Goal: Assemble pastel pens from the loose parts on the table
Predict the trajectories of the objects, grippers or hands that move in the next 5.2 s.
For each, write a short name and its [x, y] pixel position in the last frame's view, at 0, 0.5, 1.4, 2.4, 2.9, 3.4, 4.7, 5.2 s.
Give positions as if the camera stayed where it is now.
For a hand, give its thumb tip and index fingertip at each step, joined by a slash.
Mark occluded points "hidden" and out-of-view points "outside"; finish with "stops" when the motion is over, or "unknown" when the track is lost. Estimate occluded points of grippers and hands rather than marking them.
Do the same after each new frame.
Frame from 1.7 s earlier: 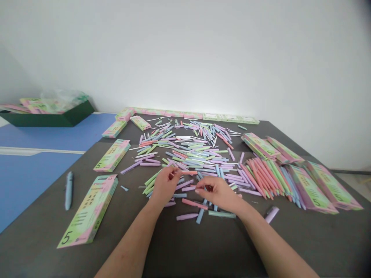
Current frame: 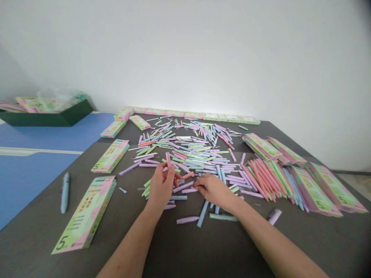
pink pen barrel: [170, 165] [170, 168] [180, 173] [170, 176] hidden hidden [182, 186] [183, 187]
small pink pen plunger: hidden hidden hidden hidden hidden [187, 130] [202, 184] [198, 187]
left hand: [177, 166]/[174, 166] [178, 169]/[175, 173] [185, 173]/[185, 171] [182, 171]/[181, 177] unknown
right hand: [199, 187]/[194, 189] [197, 196]/[196, 193] [203, 192]/[201, 190] [188, 163]/[184, 164] [184, 130]/[185, 127] [185, 131]/[187, 132] [207, 184]/[207, 182] [201, 189]/[199, 187]

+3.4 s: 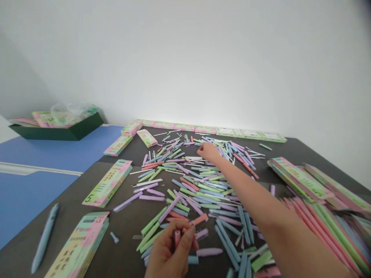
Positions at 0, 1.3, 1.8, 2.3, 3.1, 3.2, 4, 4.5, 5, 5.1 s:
pink pen barrel: hidden [195, 264] [196, 260] [198, 239] [167, 229] [167, 230] [192, 231] [202, 250] outside outside
small pink pen plunger: [199, 149] [228, 263] [221, 263] [210, 253] [225, 231] [221, 232] [221, 240] [217, 236] hidden hidden
right hand: [197, 151]/[198, 151] [238, 266]/[237, 259] [227, 272]/[223, 263] [211, 265]/[210, 269] [230, 240]/[226, 247] [229, 242]/[224, 246] [228, 254]/[219, 252] [222, 243]/[218, 243] [220, 233]/[212, 233] [209, 224]/[200, 220]

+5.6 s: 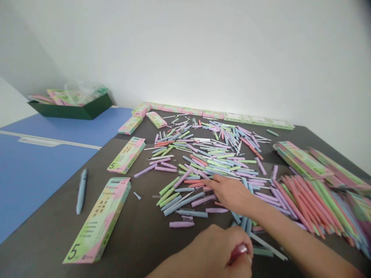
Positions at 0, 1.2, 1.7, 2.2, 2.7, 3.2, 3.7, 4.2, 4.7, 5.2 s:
pink pen barrel: [240, 251] hidden hidden [219, 216] [211, 203] [218, 214] stops
small pink pen plunger: hidden hidden hidden hidden [233, 202] [230, 209] [232, 210] [231, 211] [233, 216] [233, 215]
right hand: [215, 191]/[202, 181] [210, 147]/[206, 145] [195, 142]/[195, 142] [198, 140]/[199, 143] [233, 194]/[233, 198] [248, 205]/[238, 201] [243, 204]/[232, 201] [252, 210]/[245, 206] [248, 213]/[244, 212] [247, 214]/[243, 213]

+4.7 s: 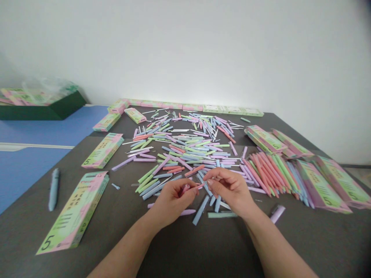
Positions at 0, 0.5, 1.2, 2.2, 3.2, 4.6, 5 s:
pink pen barrel: [185, 188] [185, 188] [186, 188] [177, 184] [182, 183] [185, 178] [189, 177]
left hand: [199, 188]/[198, 198] [198, 188]/[198, 198] [202, 190]/[201, 195] [174, 164]/[176, 168] [174, 169]/[168, 169] [177, 167]/[172, 167] [185, 171]/[181, 173]
right hand: [207, 181]/[205, 182] [207, 182]/[205, 183] [205, 183]/[202, 183] [197, 187]/[187, 187] [200, 187]/[191, 182] [198, 186]/[193, 180] [202, 179]/[199, 178]

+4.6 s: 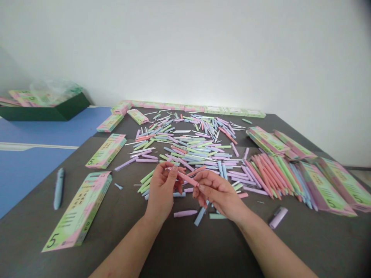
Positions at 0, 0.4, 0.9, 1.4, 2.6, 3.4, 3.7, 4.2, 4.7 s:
pink pen barrel: [187, 178] [191, 177] [195, 174] [172, 163] [181, 164] [187, 168] [188, 169] [192, 172] [194, 174]
white ink refill: hidden hidden hidden hidden hidden [209, 169] [210, 179] [231, 162] [223, 166]
left hand: [179, 167]/[174, 167] [187, 171]/[183, 173] [196, 177]/[199, 182] [177, 164]/[178, 167] [183, 167]/[186, 171] [189, 171]/[191, 172] [191, 172]/[193, 173] [195, 176]/[197, 172] [194, 177]/[196, 173]
right hand: [200, 186]/[195, 181] [203, 180]/[200, 179] [218, 167]/[216, 167] [221, 163]/[219, 162] [216, 178]/[215, 180] [207, 169]/[207, 170] [204, 166]/[203, 165] [225, 162]/[218, 162] [223, 164]/[215, 175]

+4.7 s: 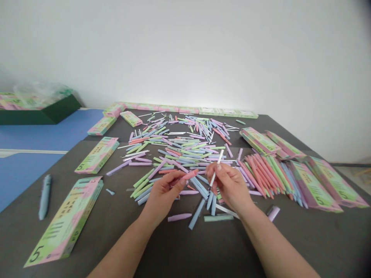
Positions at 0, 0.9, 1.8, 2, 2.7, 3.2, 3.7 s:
pink pen barrel: [188, 177] [186, 177] [189, 179] [189, 180] [194, 188] [194, 186] [192, 190]
white ink refill: [216, 168] [213, 187] [206, 171] [205, 171] [207, 173] [208, 174] [202, 179]
left hand: [188, 181]/[190, 176] [187, 181]/[189, 175] [190, 183]/[192, 179] [191, 183]/[193, 181] [198, 191]/[197, 193] [196, 189]/[196, 193] [199, 190]/[198, 196]
right hand: [216, 167]/[208, 178] [208, 183]/[204, 183] [215, 167]/[211, 164] [212, 168]/[210, 168] [212, 165]/[213, 171] [213, 167]/[214, 172] [208, 170]/[210, 176]

